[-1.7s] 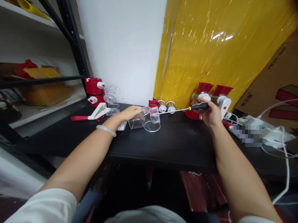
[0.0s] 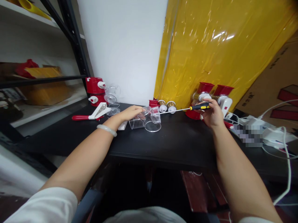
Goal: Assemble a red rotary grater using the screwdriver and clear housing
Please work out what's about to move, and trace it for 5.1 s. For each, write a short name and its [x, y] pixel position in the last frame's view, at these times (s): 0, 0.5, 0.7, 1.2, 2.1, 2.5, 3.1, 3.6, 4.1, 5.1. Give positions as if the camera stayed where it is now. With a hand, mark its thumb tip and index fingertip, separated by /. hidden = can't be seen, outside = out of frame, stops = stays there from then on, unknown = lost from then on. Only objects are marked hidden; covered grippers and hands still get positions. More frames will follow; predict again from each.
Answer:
right hand: [209, 102]/[206, 101] [206, 102]/[206, 101] [215, 100]/[205, 103] [215, 100]/[204, 103] [212, 100]/[203, 103] [211, 100]/[203, 102] [203, 105]/[206, 101] [205, 103]/[204, 102] [208, 101]/[202, 104] [211, 101]/[202, 106]

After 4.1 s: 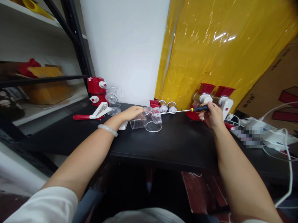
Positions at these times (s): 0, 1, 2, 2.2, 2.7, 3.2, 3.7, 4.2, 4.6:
black and yellow screwdriver: [191, 110] [191, 110] [191, 108] [191, 108] [190, 110] [185, 109] [182, 110] stops
left hand: [147, 111]/[146, 115] [147, 111]/[146, 115] [147, 111]/[146, 115] [147, 111]/[146, 115] [147, 110]/[147, 114] [145, 106]/[144, 105] [143, 105]/[142, 104] [147, 105]/[146, 106] [146, 105]/[146, 105]

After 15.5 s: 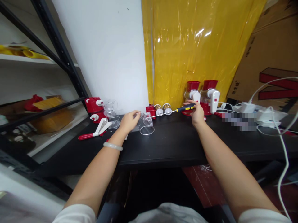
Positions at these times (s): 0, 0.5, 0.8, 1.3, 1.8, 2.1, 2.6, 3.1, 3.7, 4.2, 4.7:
right hand: [194, 103]/[188, 102] [193, 102]/[189, 100] [190, 102]/[190, 103] [187, 103]/[190, 103] [189, 102]/[189, 102] [191, 102]/[189, 104] [192, 102]/[190, 104] [195, 100]/[189, 105] [190, 100]/[190, 104] [193, 100]/[190, 102] [193, 99]/[189, 104]

